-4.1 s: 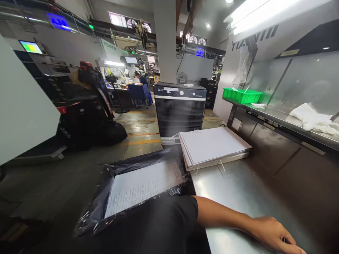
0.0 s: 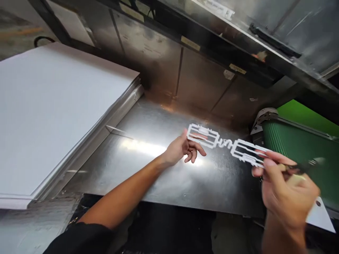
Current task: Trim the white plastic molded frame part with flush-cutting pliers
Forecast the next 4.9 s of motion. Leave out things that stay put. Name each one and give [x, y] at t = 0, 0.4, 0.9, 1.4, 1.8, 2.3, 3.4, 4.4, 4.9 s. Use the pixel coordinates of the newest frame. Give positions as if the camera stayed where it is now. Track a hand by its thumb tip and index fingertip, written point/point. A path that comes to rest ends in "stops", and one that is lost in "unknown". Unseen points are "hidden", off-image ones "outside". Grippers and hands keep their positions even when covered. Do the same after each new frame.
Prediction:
white plastic molded frame part: [225, 144] [205, 132] [203, 135] [204, 136] [208, 137] [209, 137] [210, 140] stops
flush-cutting pliers: hidden [244, 142] [236, 145] [236, 145] [236, 148] [232, 146] hidden [231, 150] [231, 147]
left hand: [192, 129]/[204, 140] [180, 120]/[182, 125] [182, 124]/[183, 127] [181, 125]/[185, 124] [184, 124]/[188, 124] [184, 125]/[188, 119] [190, 124]/[188, 139] [188, 128]/[185, 139] [185, 130]/[184, 137]

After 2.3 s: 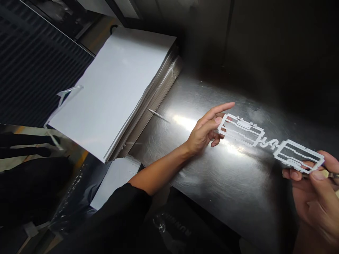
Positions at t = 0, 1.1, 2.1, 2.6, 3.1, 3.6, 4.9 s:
white plastic molded frame part: [269, 144] [271, 150] [269, 150] [267, 151] [262, 145] [256, 146] [243, 169]
flush-cutting pliers: [333, 176] hidden [326, 184] [334, 185] outside outside [330, 182]
left hand: [223, 116]/[232, 105] [232, 117]/[228, 138] [229, 121]/[223, 137] [225, 123]/[220, 134] [230, 112]/[219, 128] [225, 103]/[216, 124] [249, 169]/[264, 158]
right hand: [308, 173]/[324, 154] [326, 169]/[311, 181] outside/[315, 184] outside/[314, 188] [336, 184]/[315, 185] [313, 188]/[310, 187] [304, 182]/[299, 154]

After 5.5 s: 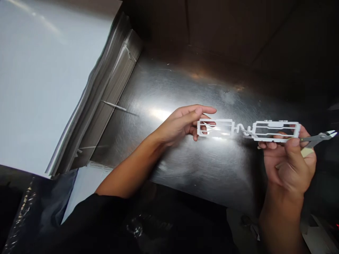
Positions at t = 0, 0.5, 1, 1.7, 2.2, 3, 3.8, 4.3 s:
white plastic molded frame part: [244, 130] [243, 129] [243, 128] [243, 129] [237, 131] [237, 114] [244, 135] [244, 136]
flush-cutting pliers: [313, 142] [306, 140] [311, 142] [310, 142] [313, 143] [248, 147] [238, 144] [237, 145]
left hand: [208, 108]/[216, 114] [212, 110]/[215, 119] [210, 106]/[213, 117] [212, 115]/[208, 111] [219, 131]/[211, 119] [221, 127]/[211, 120] [225, 137]/[222, 129] [226, 138]/[222, 130]
right hand: [287, 140]/[290, 128] [293, 137]/[284, 131] [286, 138]/[288, 135] [307, 141]/[287, 140] [287, 137]/[287, 133] [257, 148]/[234, 143] [238, 146]/[227, 150] [237, 147]/[230, 156]

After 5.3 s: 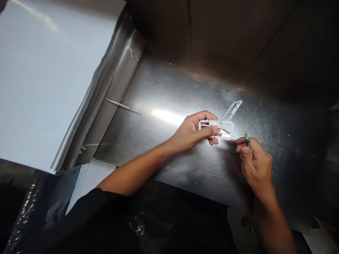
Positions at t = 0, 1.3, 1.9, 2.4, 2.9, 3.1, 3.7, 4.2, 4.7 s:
white plastic molded frame part: [221, 127] [226, 135] [223, 126] [226, 129] [225, 132] [225, 132] [226, 132] [227, 134] [208, 116]
flush-cutting pliers: [247, 142] [278, 161] [251, 140] [245, 142] [246, 142] [247, 142] [247, 141] [249, 143] [247, 140]
left hand: [224, 131]/[215, 125] [219, 116]/[221, 126] [218, 118]/[216, 124] [224, 121]/[216, 131] [225, 124]/[219, 128] [223, 124]/[217, 129] [223, 125]/[219, 131] [223, 127]/[219, 133] [214, 119]/[221, 115]
right hand: [240, 144]/[236, 144] [255, 149]/[254, 151] [255, 144]/[253, 129] [247, 144]/[251, 124] [249, 144]/[254, 124] [250, 144]/[255, 123] [247, 146]/[267, 122] [244, 146]/[265, 124] [243, 144]/[254, 126]

